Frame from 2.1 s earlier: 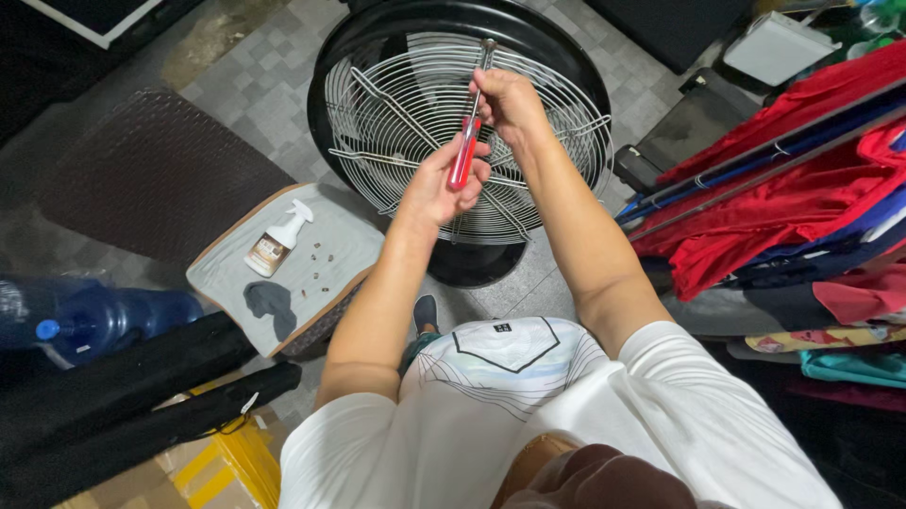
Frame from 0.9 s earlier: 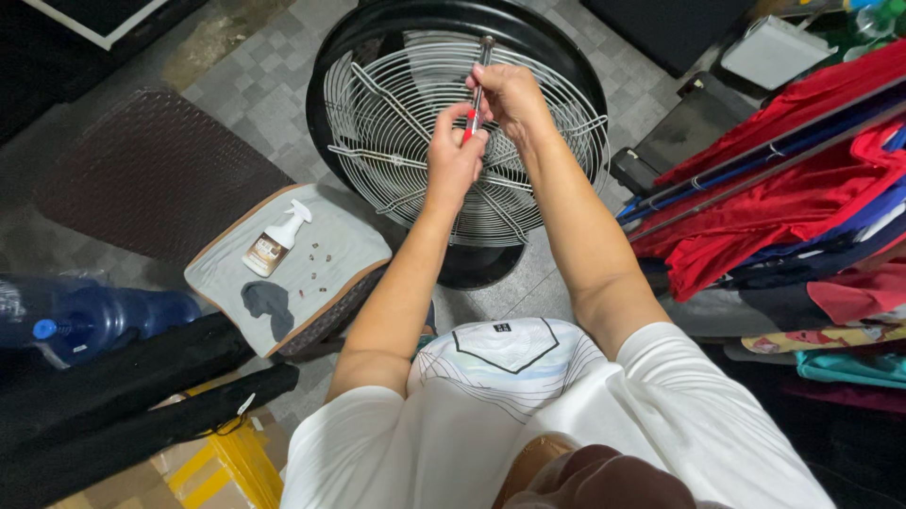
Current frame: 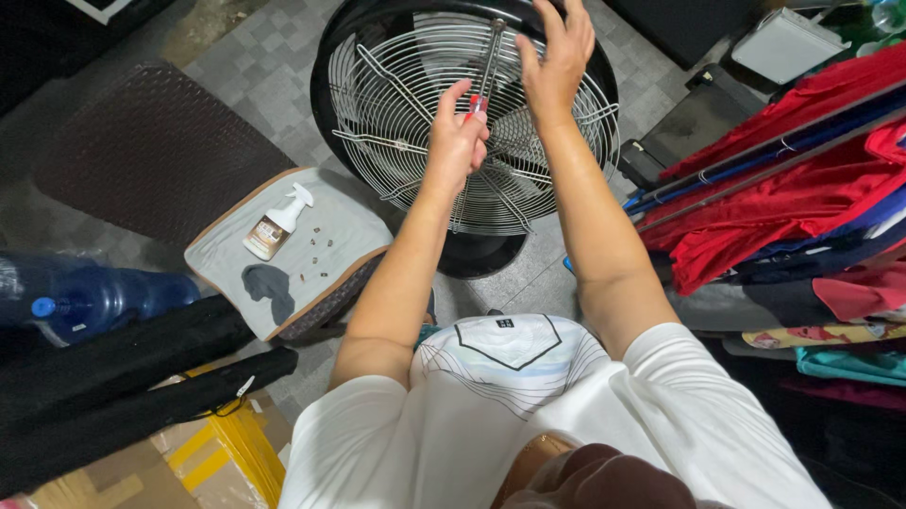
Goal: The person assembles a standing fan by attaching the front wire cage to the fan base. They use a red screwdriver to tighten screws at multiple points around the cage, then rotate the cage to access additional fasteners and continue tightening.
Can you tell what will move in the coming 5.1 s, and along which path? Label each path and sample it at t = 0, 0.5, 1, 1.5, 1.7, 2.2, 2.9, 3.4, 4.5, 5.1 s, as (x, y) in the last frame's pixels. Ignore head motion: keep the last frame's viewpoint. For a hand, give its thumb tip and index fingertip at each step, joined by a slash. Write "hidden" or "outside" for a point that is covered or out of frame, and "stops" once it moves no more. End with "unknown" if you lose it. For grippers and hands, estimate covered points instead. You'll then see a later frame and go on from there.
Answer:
red-handled screwdriver: (478, 99) (471, 100) (450, 126) (443, 135) (442, 136) (431, 140) (292, 246) (255, 259) (253, 295) (253, 295)
left hand: (482, 113)/(469, 83) (470, 113)/(462, 86) (449, 131)/(446, 109) (442, 142)/(442, 120) (441, 141)/(441, 119) (430, 145)/(432, 124) (299, 254)/(290, 246) (261, 270)/(242, 263) (336, 139)/(328, 134) (315, 120)/(311, 116)
right hand: (519, 41)/(540, 10) (494, 33)/(512, 12) (482, 42)/(499, 21) (480, 47)/(497, 23) (479, 50)/(494, 25) (468, 61)/(484, 31) (282, 258)/(274, 252) (276, 252)/(272, 249) (500, 205)/(479, 206) (508, 203)/(488, 202)

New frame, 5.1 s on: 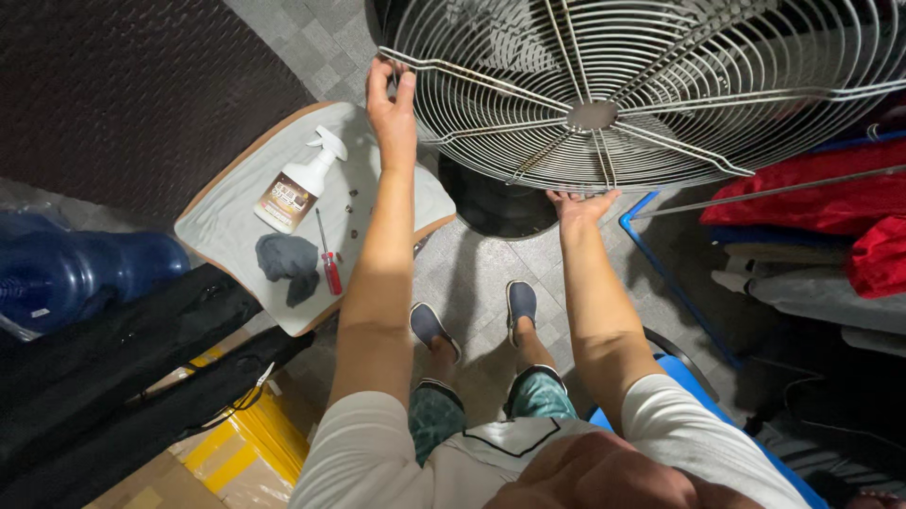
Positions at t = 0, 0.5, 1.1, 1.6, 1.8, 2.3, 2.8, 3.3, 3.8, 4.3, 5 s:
round wire fan cage: (597, 88) (601, 95) (596, 109) (562, 171) (562, 178) (572, 181) stops
left hand: (410, 76)/(402, 69) (412, 60)/(387, 49) (422, 51)/(403, 33) unknown
right hand: (627, 188)/(588, 179) (623, 190)/(592, 174) (587, 212)/(599, 203) (583, 216)/(586, 208) (584, 217)/(581, 211) (583, 221)/(572, 211) (581, 225)/(566, 206) (581, 227)/(564, 209) (526, 218)/(526, 207) stops

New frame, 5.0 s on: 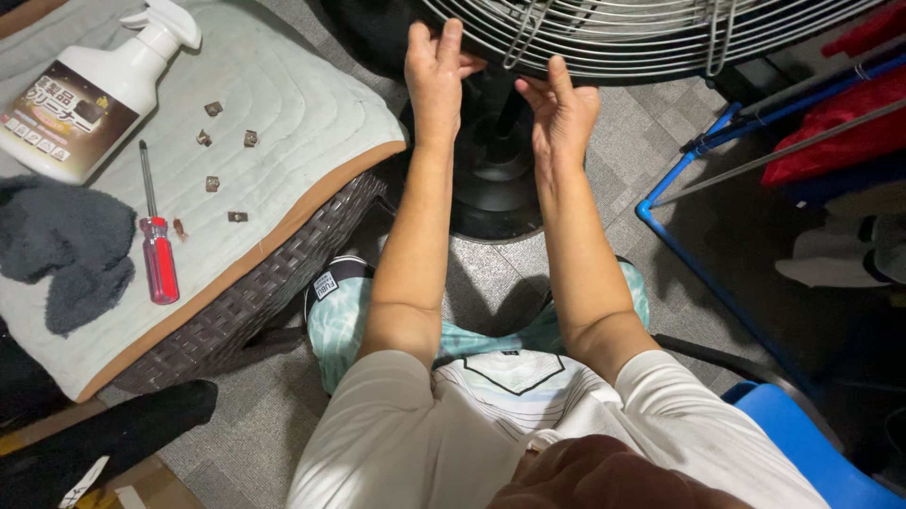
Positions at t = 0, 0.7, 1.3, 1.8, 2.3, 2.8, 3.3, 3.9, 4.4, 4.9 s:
left hand: (454, 23)/(454, 29) (457, 32)/(450, 26) (469, 36)/(456, 33) (468, 28)/(458, 29) (474, 27)/(460, 25) (480, 33)/(461, 13) (483, 36)/(471, 34) (483, 37)/(470, 28) (480, 37)/(469, 29) (473, 43)/(468, 28)
right hand: (559, 59)/(551, 55) (559, 58)/(547, 57) (554, 59)/(549, 58) (543, 62)/(538, 48) (544, 54)/(523, 48) (549, 53)/(528, 46) (537, 55)/(523, 48) (539, 57)/(522, 50) (534, 57)/(520, 55) (525, 65)/(519, 59)

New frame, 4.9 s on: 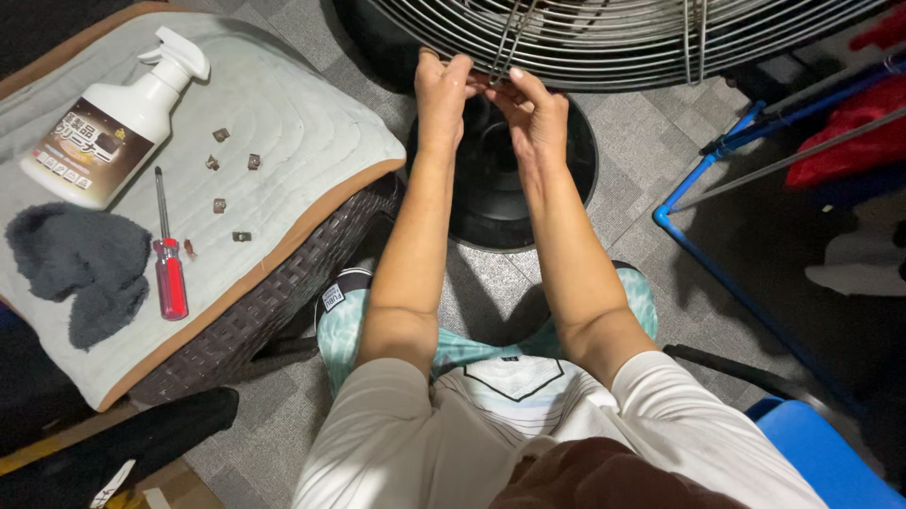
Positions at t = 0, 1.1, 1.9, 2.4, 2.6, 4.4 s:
round wire fan cage: (606, 31) (620, 5) (615, 13) (623, 11) outside outside
left hand: (467, 49)/(462, 34) (472, 49)/(466, 28) (487, 60)/(472, 36) (504, 49)/(485, 42) (491, 53)/(467, 59) outside
right hand: (518, 67)/(513, 62) (534, 55)/(520, 57) (538, 59)/(515, 60) (550, 57)/(520, 62) (556, 56)/(526, 64) (560, 40)/(527, 55)

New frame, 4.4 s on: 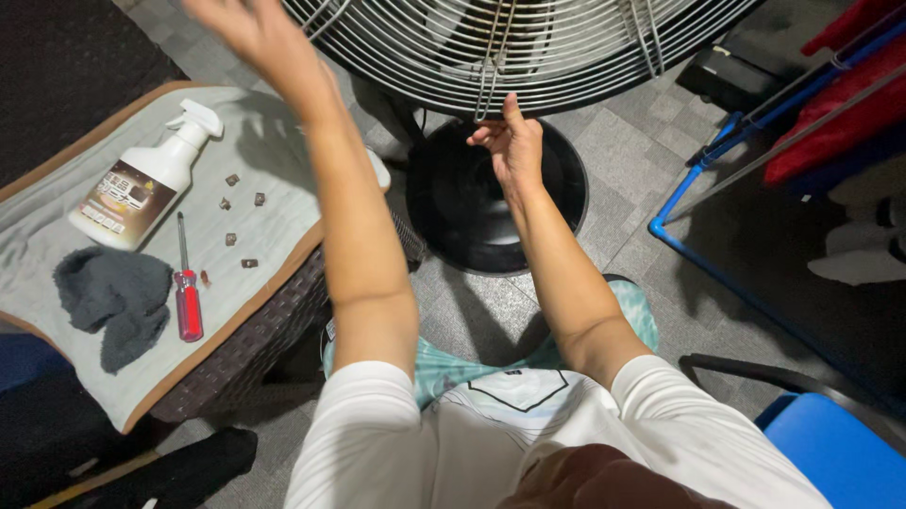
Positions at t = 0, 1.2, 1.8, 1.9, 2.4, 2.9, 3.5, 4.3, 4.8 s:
round wire fan cage: (517, 40) (527, 58) (522, 68) (511, 68) (504, 59) (497, 65) stops
small metal clip: (249, 263) (249, 263) (249, 263) (249, 263) (249, 263) (249, 263) (249, 263) (229, 262) (228, 261)
left hand: outside (460, 111)/(448, 101) (285, 193)/(290, 186) (222, 203)/(225, 197) (227, 211)/(212, 203) (206, 218)/(206, 212) (217, 239)/(214, 232) (239, 266)/(233, 247) (243, 262)/(242, 251)
right hand: (515, 97)/(491, 111) (499, 97)/(481, 113) stops

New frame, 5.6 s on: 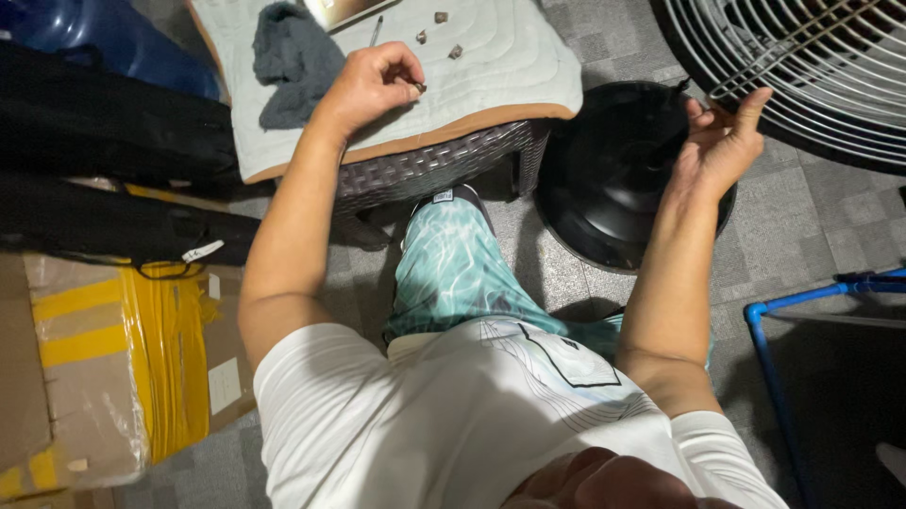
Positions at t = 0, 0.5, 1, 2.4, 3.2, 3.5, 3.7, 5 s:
round wire fan cage: (807, 59) (816, 112) (793, 98) (817, 102) (848, 101) (846, 99) (845, 101) (837, 99)
small metal clip: (420, 88) (684, 123) (722, 112) (712, 111) (713, 105) (708, 103) stops
left hand: (418, 92)/(418, 81) (684, 128)/(688, 115) (714, 114)/(724, 101) (707, 110)/(685, 90) (712, 103)/(699, 85) (707, 89)/(695, 91) (708, 93)/(694, 94) (700, 88)/(695, 85)
right hand: (771, 92)/(734, 98) (764, 102)/(723, 114) (768, 105)/(730, 120) (725, 117)/(733, 104) (722, 108)/(725, 109) (720, 107)/(723, 107) (721, 105)/(723, 106) (713, 106)/(715, 105)

